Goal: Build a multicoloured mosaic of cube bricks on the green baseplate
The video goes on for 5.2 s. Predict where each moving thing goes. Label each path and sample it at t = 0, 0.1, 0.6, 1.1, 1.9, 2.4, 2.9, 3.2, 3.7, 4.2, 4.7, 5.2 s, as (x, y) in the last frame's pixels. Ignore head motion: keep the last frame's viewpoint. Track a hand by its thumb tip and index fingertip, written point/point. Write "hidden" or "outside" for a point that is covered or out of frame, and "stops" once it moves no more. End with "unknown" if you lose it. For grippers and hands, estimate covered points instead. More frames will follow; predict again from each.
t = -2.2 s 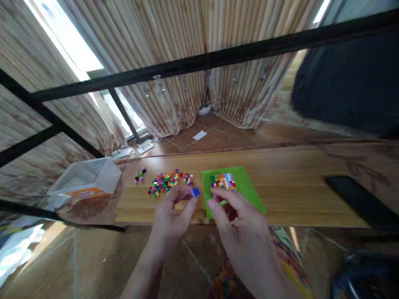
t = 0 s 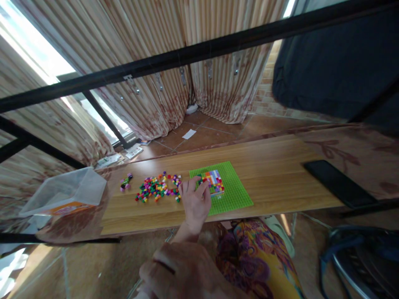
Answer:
small blue cube brick: hidden hidden hidden (170, 229) (181, 218) hidden hidden hidden hidden hidden hidden hidden
left hand: (206, 187)/(210, 184) (207, 189)/(210, 184) (209, 195)/(210, 182) (166, 211)/(175, 201) (179, 224)/(180, 215) (198, 188)/(203, 187) (203, 187)/(206, 186) (202, 185)/(206, 185) (202, 186)/(205, 184) (203, 187)/(205, 181) (175, 205)/(175, 201) (172, 201)/(175, 198)
right hand: (153, 275)/(155, 281) (149, 283)/(153, 285) (149, 278)/(149, 277) (176, 238)/(159, 233) (189, 222)/(180, 199) (160, 266)/(153, 267) (156, 265)/(151, 268) (155, 266)/(157, 273) (159, 271)/(151, 269) (165, 264)/(154, 270) (164, 275)/(154, 281) (170, 274)/(154, 277)

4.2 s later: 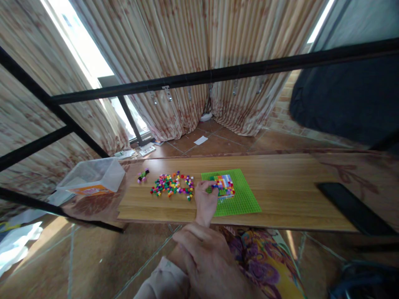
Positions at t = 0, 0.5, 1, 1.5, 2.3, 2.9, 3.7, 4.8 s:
small white cube brick: hidden hidden hidden (200, 198) hidden hidden hidden (210, 187)
left hand: (214, 189)/(217, 184) (186, 202)/(187, 198) (184, 197)/(187, 196) (206, 193)/(208, 192) (211, 188)/(215, 187) (211, 189)/(217, 189) (216, 198)/(208, 181) (209, 189)/(213, 190)
right hand: (183, 244)/(172, 248) (179, 254)/(171, 258) (183, 256)/(170, 255) (173, 268)/(173, 259) (174, 251)/(173, 259) (173, 254)/(171, 258) (175, 267)/(179, 263) (175, 265)/(178, 262)

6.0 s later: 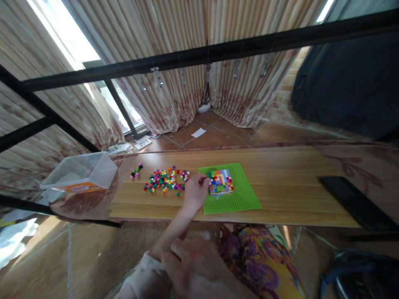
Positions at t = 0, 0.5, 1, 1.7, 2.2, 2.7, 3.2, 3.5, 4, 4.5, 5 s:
left hand: (208, 180)/(210, 181) (209, 180)/(211, 178) (204, 177)/(207, 177) (219, 210)/(220, 205) (212, 210)/(214, 208) (185, 196)/(190, 190) (186, 194)/(189, 191) (189, 193)/(190, 192) (216, 188)/(220, 187) (229, 185)/(229, 186) (227, 187)/(231, 186)
right hand: (166, 267)/(168, 267) (169, 273)/(169, 276) (173, 282)/(168, 270) (171, 259)/(171, 271) (176, 259)/(172, 270) (167, 263)/(171, 269) (172, 263)/(173, 267) (170, 267)/(172, 270) (162, 269)/(168, 265) (159, 275)/(159, 260) (160, 297)/(152, 271)

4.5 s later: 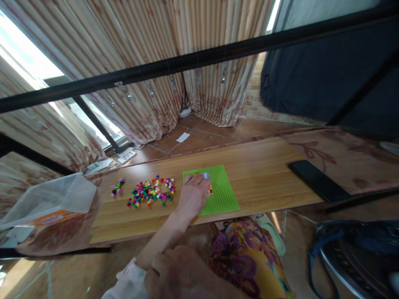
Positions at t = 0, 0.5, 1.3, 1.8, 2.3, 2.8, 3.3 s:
left hand: (209, 186)/(211, 187) (209, 188)/(213, 187) (207, 194)/(212, 185) stops
right hand: (146, 296)/(145, 279) outside/(134, 294) unknown

